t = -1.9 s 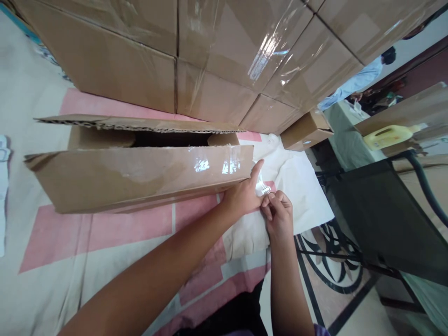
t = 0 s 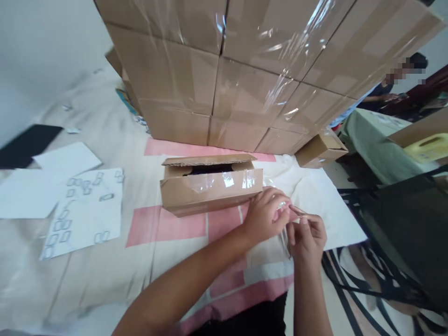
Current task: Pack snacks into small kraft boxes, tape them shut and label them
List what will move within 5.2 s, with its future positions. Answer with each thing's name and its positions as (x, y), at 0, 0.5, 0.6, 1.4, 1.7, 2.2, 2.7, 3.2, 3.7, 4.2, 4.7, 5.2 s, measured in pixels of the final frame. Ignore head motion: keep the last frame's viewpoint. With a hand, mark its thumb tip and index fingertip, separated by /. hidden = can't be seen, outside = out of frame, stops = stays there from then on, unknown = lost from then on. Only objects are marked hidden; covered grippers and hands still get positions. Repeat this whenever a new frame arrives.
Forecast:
small kraft box: (210, 184) (210, 184) (210, 184) (204, 183) (210, 180) (212, 180) (218, 179) stops
strip of clear tape: (294, 216) (242, 250) (235, 253) (168, 183) (176, 176) (179, 169) (177, 164) stops
left hand: (287, 211)/(291, 202) (242, 282)/(238, 255) (236, 285)/(232, 258) (164, 186)/(135, 157) (174, 171)/(161, 149) (184, 169)/(181, 151) (134, 158)/(135, 148) (116, 183)/(121, 174) (117, 182)/(117, 180) (110, 178)/(120, 172) (112, 176)/(116, 176) (113, 173)/(121, 173)
right hand: (302, 218)/(301, 220) (252, 267)/(248, 272) (242, 274)/(239, 280) (212, 182)/(210, 156) (205, 183)/(205, 160) (205, 183)/(205, 161) (206, 182)/(206, 160) (206, 181)/(206, 160) (207, 181)/(206, 161) (207, 181)/(207, 160) (207, 181)/(207, 161) (150, 259)/(149, 256)

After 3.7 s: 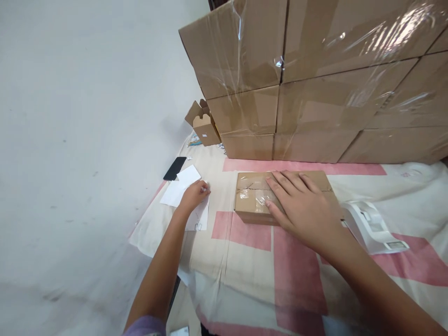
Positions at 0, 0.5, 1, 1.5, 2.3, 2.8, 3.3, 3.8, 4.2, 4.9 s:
small kraft box: (280, 197) (280, 197) (280, 197) (280, 197) (280, 197) (280, 197) (280, 197) (280, 197) (280, 197) (289, 189)
strip of clear tape: (244, 184) (244, 184) (244, 184) (244, 184) (244, 184) (244, 184) (244, 184) (244, 184) (244, 184) (260, 159)
small white label: hidden hidden hidden hidden hidden hidden (206, 184) (206, 197) (200, 220) (314, 229)
left hand: (208, 191)/(208, 190) (205, 188)/(209, 184) (205, 187)/(207, 187) (206, 185)/(210, 185) (203, 184)/(206, 184) (204, 185)/(205, 187) (203, 182)/(205, 184) (204, 201)/(204, 198) (188, 218)/(183, 222) (269, 164)/(264, 145)
right hand: (270, 199)/(269, 179) (269, 200)/(269, 179) (269, 199)/(269, 180) (226, 254)/(225, 252) (206, 208)/(205, 193) (206, 208)/(207, 193) (206, 208)/(206, 193) (207, 197)/(202, 194) (204, 225)/(206, 228) (313, 230)/(320, 241)

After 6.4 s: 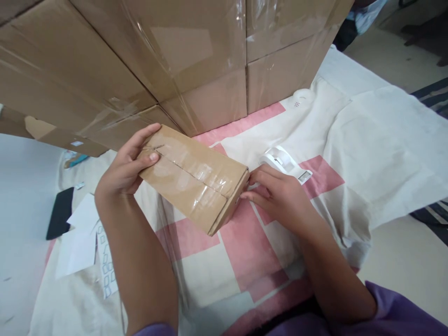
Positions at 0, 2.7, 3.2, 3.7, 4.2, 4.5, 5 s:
small kraft box: (56, 133) (56, 133) (44, 120) (52, 119) outside outside (180, 201)
blue snack bag: (74, 160) (74, 160) (74, 149) (59, 145) outside outside (201, 267)
left hand: (160, 155)/(156, 127) outside (72, 150)/(81, 152) (68, 152)/(52, 154) outside/(12, 187) (87, 310)/(88, 267) (267, 292)/(247, 266)
right hand: (243, 194)/(249, 191) (165, 111)/(137, 48) (56, 141)/(51, 129) (61, 144)/(69, 137) (36, 178)/(35, 174) (67, 246)/(55, 258) (234, 218)/(210, 209)

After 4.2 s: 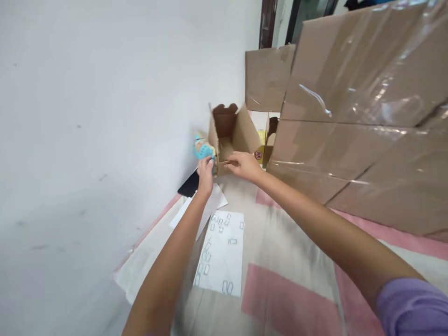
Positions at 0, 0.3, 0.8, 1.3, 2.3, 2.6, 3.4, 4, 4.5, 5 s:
small kraft box: (233, 138) (264, 198) outside outside outside hidden outside outside (398, 327) (382, 326)
blue snack bag: (204, 149) (215, 253) outside outside hidden outside hidden hidden hidden hidden
left hand: (208, 164)/(211, 162) outside/(264, 280) outside outside unknown
right hand: (226, 167)/(223, 163) (307, 271)/(283, 267) outside outside unknown

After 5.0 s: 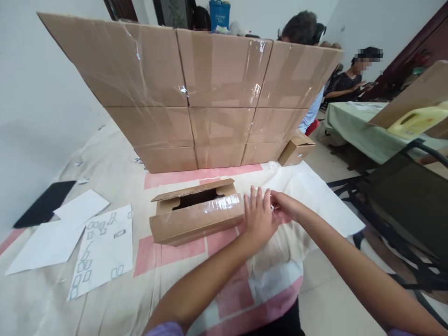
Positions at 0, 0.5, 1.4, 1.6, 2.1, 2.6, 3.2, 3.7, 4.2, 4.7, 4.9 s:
small kraft box: (197, 213) (197, 213) (197, 213) (197, 213) (197, 213) (197, 213) (197, 213) (202, 201) (202, 198) (203, 194) (205, 194)
strip of clear tape: hidden hidden (268, 209) (271, 211) (271, 211) hidden hidden (170, 185) (178, 193) (180, 187) (180, 189)
left hand: (281, 221)/(276, 195) (273, 209)/(266, 187) (273, 207)/(267, 188) (271, 209)/(266, 189) (274, 211)/(275, 202) (286, 220)/(289, 212) (283, 213)/(294, 214) (169, 179)/(178, 172) (179, 196)/(183, 180) (184, 184)/(183, 180) (181, 188)/(179, 174)
right hand: (264, 189)/(267, 202) (265, 200)/(271, 206) (268, 212)/(276, 220) (271, 213)/(278, 223) (278, 215)/(275, 212) (281, 221)/(278, 217) (270, 213)/(276, 197) (228, 195)/(215, 190) stops

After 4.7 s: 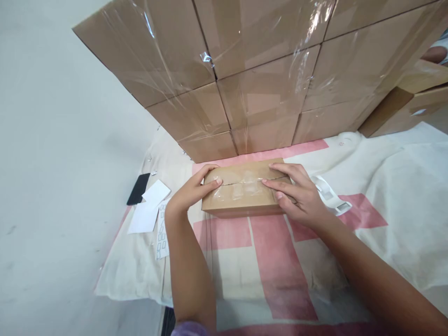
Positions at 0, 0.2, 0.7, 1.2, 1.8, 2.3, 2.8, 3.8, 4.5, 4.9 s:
white label sheet: (162, 231) (162, 231) (162, 231) (162, 231) (172, 228) (174, 227) (175, 228) (175, 225) (173, 242) (173, 242)
left hand: (222, 178)/(222, 172) (220, 182)/(217, 166) (175, 223)/(172, 216) (160, 235)/(164, 227) (163, 241)/(165, 242) (161, 242)/(165, 242) (157, 247)/(163, 234) (167, 248)/(171, 245) (178, 259)/(182, 259) (170, 275)/(174, 272)
right hand: (278, 192)/(261, 183) (279, 191)/(263, 183) (282, 189)/(267, 182) (281, 189)/(267, 184) (281, 190)/(268, 184) (280, 190)/(268, 184) (280, 190)/(267, 184) (284, 194)/(274, 187) (193, 257)/(186, 240) (191, 261)/(181, 238)

